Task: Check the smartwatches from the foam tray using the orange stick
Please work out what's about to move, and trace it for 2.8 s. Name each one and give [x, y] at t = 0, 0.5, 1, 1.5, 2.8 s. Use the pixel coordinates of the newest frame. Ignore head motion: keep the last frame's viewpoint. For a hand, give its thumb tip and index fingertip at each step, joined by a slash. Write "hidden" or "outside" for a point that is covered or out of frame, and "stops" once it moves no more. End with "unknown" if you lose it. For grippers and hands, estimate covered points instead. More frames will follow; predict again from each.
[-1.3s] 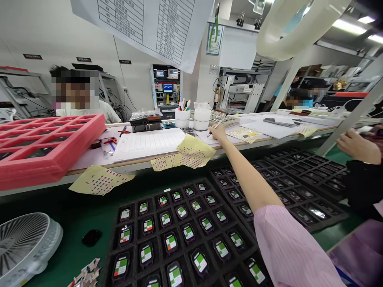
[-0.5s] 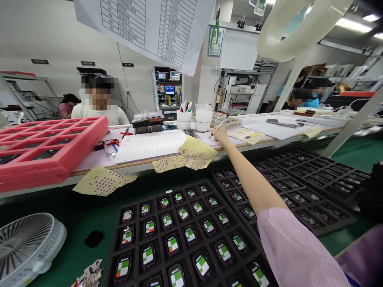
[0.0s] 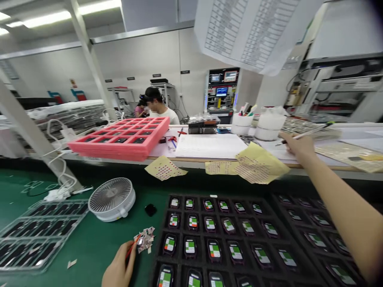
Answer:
right hand: [278, 132]/[285, 139] [274, 143]/[270, 134] unknown

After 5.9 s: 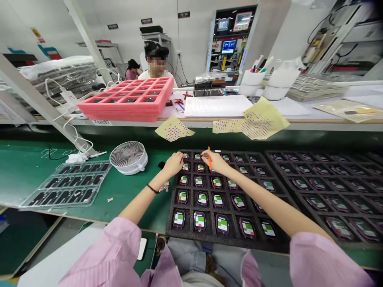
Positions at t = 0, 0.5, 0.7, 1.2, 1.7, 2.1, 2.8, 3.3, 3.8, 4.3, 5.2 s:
orange stick: [210, 159] [203, 151] [197, 154] [212, 149] [242, 159] [251, 159] [245, 157] [245, 160] [246, 160] [253, 156] [243, 158]
purple smartwatch: [184, 156] [186, 156] [186, 156] [185, 153] [210, 153] [213, 153] [212, 154] [212, 153] [213, 154] [215, 151] [212, 150]
purple smartwatch: [197, 156] [197, 156] [195, 155] [200, 149] [225, 154] [230, 154] [226, 152] [226, 155] [226, 155] [234, 151] [227, 152]
left hand: [182, 162]/[186, 160] [182, 161]/[186, 155] [185, 161]/[186, 154] [188, 157]/[186, 150] [215, 159]/[211, 149] [220, 162]/[215, 148] [215, 152]/[216, 148] [216, 153]/[216, 148] [216, 152]/[218, 148] [220, 157]/[219, 143] [217, 150]/[215, 145]
right hand: [204, 159]/[202, 158] [200, 154]/[197, 152] [198, 153]/[194, 153] [202, 146]/[199, 147] [225, 157]/[223, 151] [234, 151]/[229, 149] [229, 152]/[226, 148] [228, 154]/[225, 151] [228, 153]/[225, 151] [234, 161]/[233, 146] [227, 157]/[227, 149]

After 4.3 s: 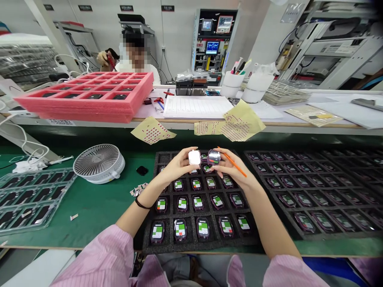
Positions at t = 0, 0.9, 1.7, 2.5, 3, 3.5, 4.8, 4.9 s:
orange stick: [232, 162] [224, 164] [224, 165] [225, 165] [225, 165] [218, 164] [225, 162] [225, 162]
purple smartwatch: [214, 157] [207, 158] [208, 164] [208, 164] [209, 164] [204, 162] [214, 164] [215, 164]
left hand: [199, 165]/[199, 148] [196, 156]/[195, 149] [192, 153]/[196, 152] [194, 154]/[196, 155] [201, 164]/[198, 153] [196, 156]/[195, 157] stops
right hand: [214, 167]/[214, 151] [208, 163]/[207, 154] [209, 159]/[207, 158] [209, 160]/[207, 158] [211, 157]/[208, 157] [205, 166]/[204, 157] [210, 158]/[211, 160] [211, 157]/[211, 160]

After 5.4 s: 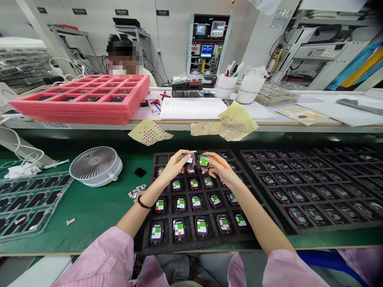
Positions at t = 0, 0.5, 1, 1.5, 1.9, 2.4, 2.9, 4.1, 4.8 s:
orange stick: [218, 162] [219, 161] [209, 170] [216, 168] [216, 168] [215, 169] [229, 166] [230, 168] [222, 165]
purple smartwatch: [190, 160] [191, 160] [193, 167] [191, 169] [190, 171] [190, 172] [186, 165] stops
purple smartwatch: [203, 161] [206, 161] [200, 165] [200, 169] [199, 170] [199, 171] [194, 163] stops
left hand: [192, 155]/[193, 155] [198, 168]/[195, 153] [193, 172]/[199, 162] [200, 176]/[205, 161] [199, 178]/[206, 163] [200, 177]/[205, 162] [192, 171]/[198, 155] stops
right hand: [206, 160]/[203, 156] [207, 157]/[205, 156] [197, 166]/[194, 158] [202, 171]/[197, 161] [202, 173]/[197, 161] [201, 170]/[196, 160] [229, 156]/[217, 165] [227, 158]/[215, 169] [212, 158]/[211, 166]

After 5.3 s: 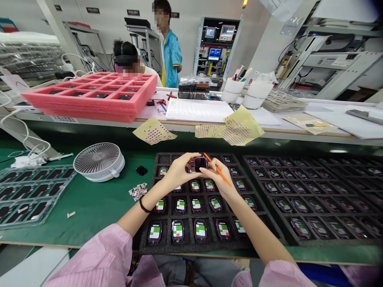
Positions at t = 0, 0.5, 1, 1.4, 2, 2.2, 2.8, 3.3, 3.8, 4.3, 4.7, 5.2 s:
orange stick: [218, 170] [225, 169] [192, 155] [191, 154] [206, 157] [206, 159] [218, 159] [219, 167] [214, 167] stops
purple smartwatch: [191, 164] [188, 153] [165, 157] stops
purple smartwatch: [201, 164] [208, 163] [183, 157] [173, 161] [173, 161] [173, 161] hidden hidden hidden hidden hidden hidden
purple smartwatch: hidden hidden hidden hidden [189, 162] [190, 162] [184, 150] [188, 149] [192, 154] [192, 158] stops
purple smartwatch: [215, 159] [215, 159] [215, 159] [215, 159] [215, 159] [196, 164] [197, 167] [195, 180] [203, 171] [211, 171] stops
left hand: [203, 174]/[203, 157] [193, 162]/[189, 147] [166, 160]/[167, 153] [165, 155]/[166, 152] [193, 167]/[189, 159] [192, 168]/[189, 158] [182, 147]/[187, 152] [188, 155]/[187, 145] [195, 158]/[192, 146] [192, 152]/[194, 152] stops
right hand: [202, 170]/[215, 171] [209, 163]/[220, 169] [181, 155]/[192, 158] [183, 152]/[188, 156] [202, 156]/[200, 158] [201, 157]/[199, 159] [205, 157]/[203, 156] [204, 163]/[202, 163] [203, 167]/[201, 161] [205, 164]/[201, 163] [204, 167]/[200, 162] [203, 168]/[200, 163]

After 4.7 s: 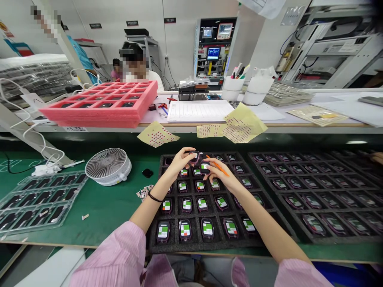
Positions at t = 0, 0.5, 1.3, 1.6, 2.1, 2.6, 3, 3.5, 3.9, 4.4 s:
orange stick: [218, 167] [219, 167] [227, 167] [223, 169] [219, 165] [218, 166] [220, 167] stops
purple smartwatch: [196, 158] [195, 157] [180, 155] [166, 167] [198, 155] [197, 157] [197, 158] [198, 156] [198, 158] [196, 160]
left hand: [197, 154]/[195, 151] [197, 152]/[196, 151] [173, 166]/[185, 144] [166, 163]/[179, 146] [200, 156]/[200, 149] [198, 154]/[199, 151] [197, 152]/[199, 152] [202, 158]/[200, 151] [199, 155]/[199, 152] [197, 154]/[199, 154]

